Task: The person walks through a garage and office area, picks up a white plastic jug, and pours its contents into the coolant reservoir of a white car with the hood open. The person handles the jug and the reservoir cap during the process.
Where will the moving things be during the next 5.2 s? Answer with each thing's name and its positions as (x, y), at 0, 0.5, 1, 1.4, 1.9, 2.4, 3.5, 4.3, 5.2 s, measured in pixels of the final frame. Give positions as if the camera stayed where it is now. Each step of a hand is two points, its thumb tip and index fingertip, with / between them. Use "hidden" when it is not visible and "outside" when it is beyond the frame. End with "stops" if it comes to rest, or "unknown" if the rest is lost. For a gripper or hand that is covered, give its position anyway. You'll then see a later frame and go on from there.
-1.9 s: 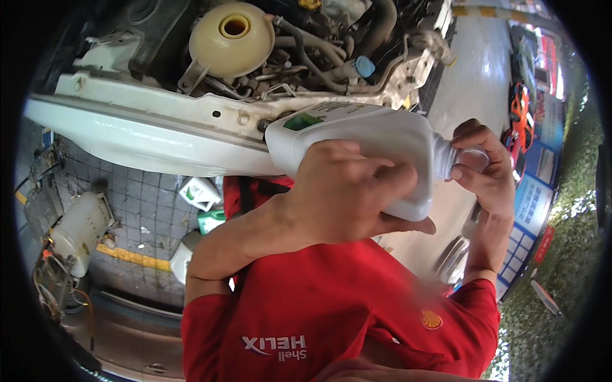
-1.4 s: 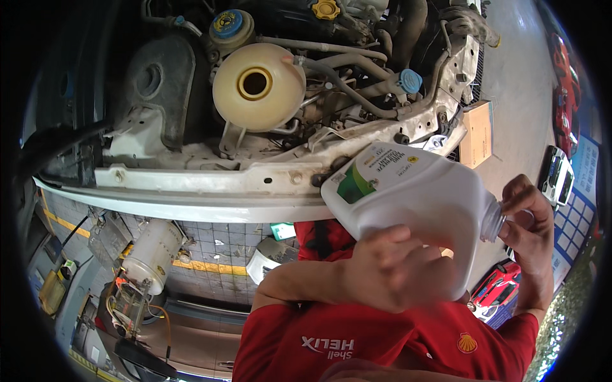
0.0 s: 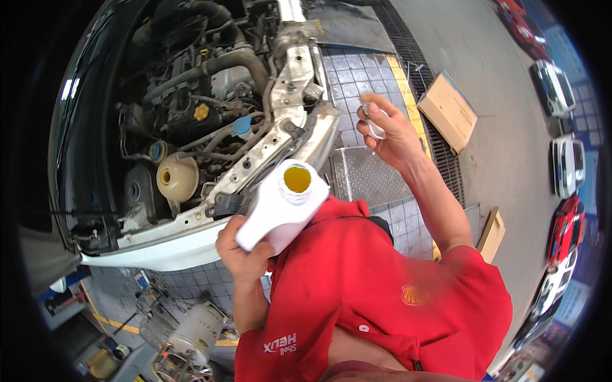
white coolant jug with green label: (284, 208) (246, 230) (225, 234) (209, 197) (213, 152) (212, 133) (201, 136) (204, 136) (209, 132)
small silver-white jug cap: (375, 124) (322, 117) (289, 115) (292, 115) (292, 115) hidden hidden hidden hidden
left hand: (275, 241)/(258, 227) (200, 288)/(206, 267) (174, 287)/(196, 269) (150, 248)/(178, 230) (171, 191)/(197, 185) (187, 176)/(208, 169) (178, 179)/(198, 178) (180, 178)/(200, 179) (183, 176)/(203, 178)
right hand: (379, 111)/(366, 105) (345, 129)/(346, 128) (288, 112)/(291, 102) (270, 146)/(244, 162) (257, 116)/(231, 131) (245, 95)/(236, 109) (223, 94)/(223, 108) (225, 93)/(226, 107) (231, 90)/(235, 104)

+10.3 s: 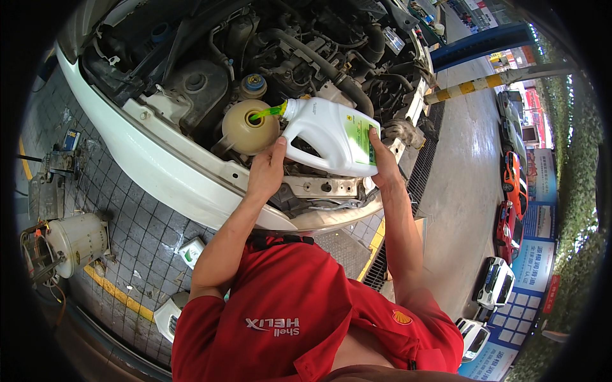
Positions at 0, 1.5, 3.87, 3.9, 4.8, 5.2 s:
white coolant jug with green label: (331, 136) (331, 136) (314, 131) (316, 131) (330, 273) (318, 292)
left hand: (281, 139)/(283, 149) (280, 138)/(283, 152) (276, 136)/(292, 147) (279, 137)/(297, 147) (317, 327)/(303, 299) (312, 330)/(295, 308)
right hand: (374, 130)/(358, 136) (375, 130)/(359, 135) (359, 131)/(337, 130) (358, 132)/(336, 130) (368, 188)/(380, 173) (355, 181)/(363, 165)

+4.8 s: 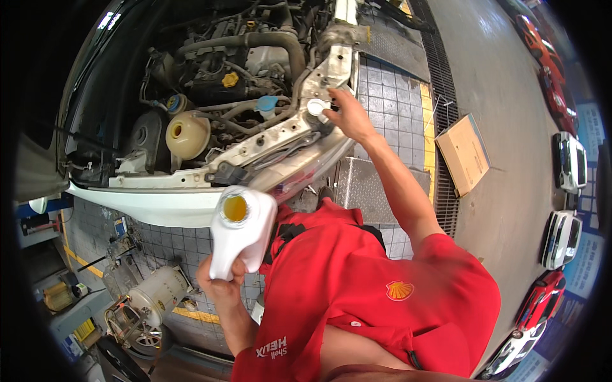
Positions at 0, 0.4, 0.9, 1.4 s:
white coolant jug with green label: (244, 229) (272, 252) (302, 231) (312, 216)
small silver-white jug cap: (318, 108) (311, 104) (328, 203) hidden
left hand: (209, 290)/(238, 264) (250, 297)/(263, 275) (298, 249)/(299, 253) (341, 226)/(331, 223)
right hand: (326, 112)/(330, 90) (313, 114)/(312, 94) (337, 213)/(317, 193) (352, 212)/(344, 195)

